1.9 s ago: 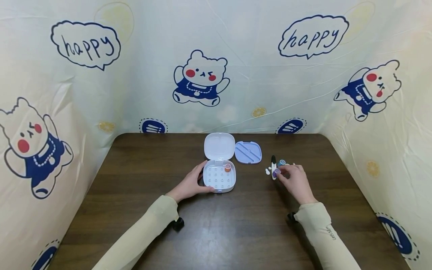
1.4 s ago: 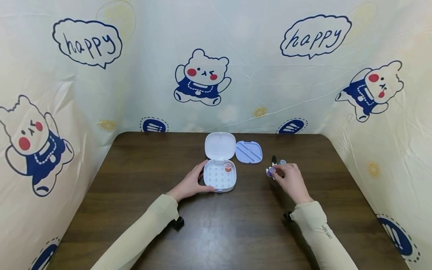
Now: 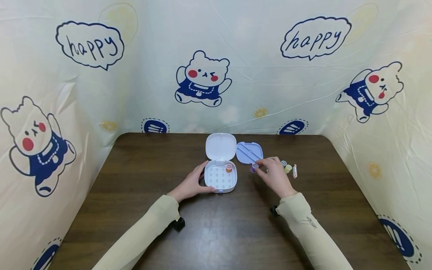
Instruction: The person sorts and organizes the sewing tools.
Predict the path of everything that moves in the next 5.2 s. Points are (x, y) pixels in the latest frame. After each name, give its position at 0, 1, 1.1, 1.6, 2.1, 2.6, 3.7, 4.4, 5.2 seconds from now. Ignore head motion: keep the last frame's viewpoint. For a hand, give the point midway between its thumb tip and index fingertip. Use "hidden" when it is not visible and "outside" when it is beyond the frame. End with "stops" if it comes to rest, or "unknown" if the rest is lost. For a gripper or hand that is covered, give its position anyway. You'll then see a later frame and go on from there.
purple thread spool: (254, 167) (240, 165) (239, 165) (233, 164) (227, 164) (224, 165) stops
right hand: (249, 167) (235, 165) (233, 165) (227, 164) (221, 164) (217, 165) stops

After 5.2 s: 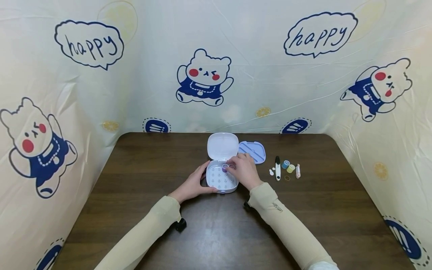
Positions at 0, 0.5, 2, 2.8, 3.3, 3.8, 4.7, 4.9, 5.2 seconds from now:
right hand: (220, 167) (227, 167) (263, 169) (280, 167) (286, 166) stops

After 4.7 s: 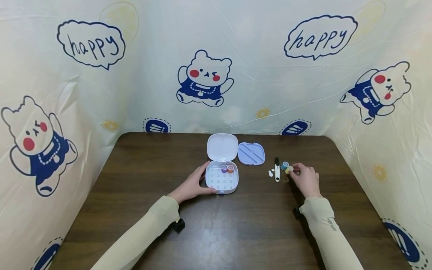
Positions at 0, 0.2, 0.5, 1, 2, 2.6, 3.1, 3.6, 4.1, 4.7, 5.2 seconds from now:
yellow thread spool: (289, 170) (289, 169) (290, 170) (290, 170) (278, 170) (271, 170) (265, 170) (257, 170) (250, 170) (242, 169) (236, 168)
right hand: (285, 169) (285, 169) (286, 170) (287, 171) (275, 170) (268, 170) (261, 170) (252, 170) (245, 170) (238, 169) (231, 169)

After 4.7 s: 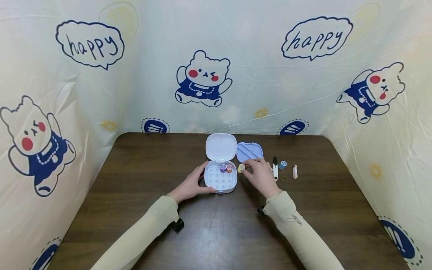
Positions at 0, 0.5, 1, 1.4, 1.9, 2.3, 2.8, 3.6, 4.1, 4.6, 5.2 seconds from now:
yellow thread spool: (241, 168) (235, 167) (228, 167) (224, 166) (218, 165) stops
right hand: (236, 168) (229, 168) (223, 168) (219, 167) (213, 166) (212, 167) (212, 168) (213, 169) (213, 168) stops

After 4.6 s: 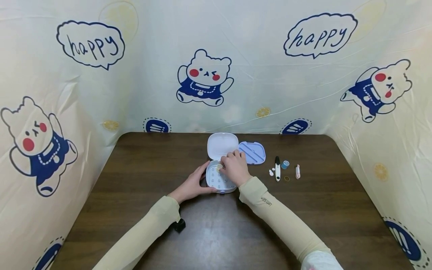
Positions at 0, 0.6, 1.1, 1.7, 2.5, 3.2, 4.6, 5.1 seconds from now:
right hand: (215, 168) (217, 167) (223, 167) (234, 169) (254, 168) (271, 167) (281, 163) (281, 163)

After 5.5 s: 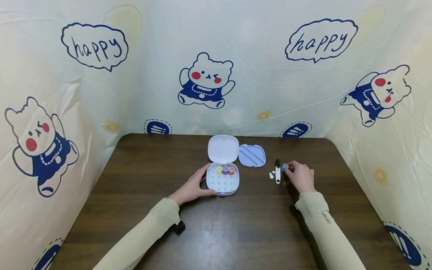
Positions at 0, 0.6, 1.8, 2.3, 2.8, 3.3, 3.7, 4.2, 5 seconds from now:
blue thread spool: (284, 167) (284, 168) (274, 172) (269, 173) (263, 173) (256, 173) (251, 172) (244, 171) (233, 171)
right hand: (281, 167) (280, 168) (271, 172) (265, 173) (259, 172) (252, 172) (247, 172) (239, 171) (228, 171)

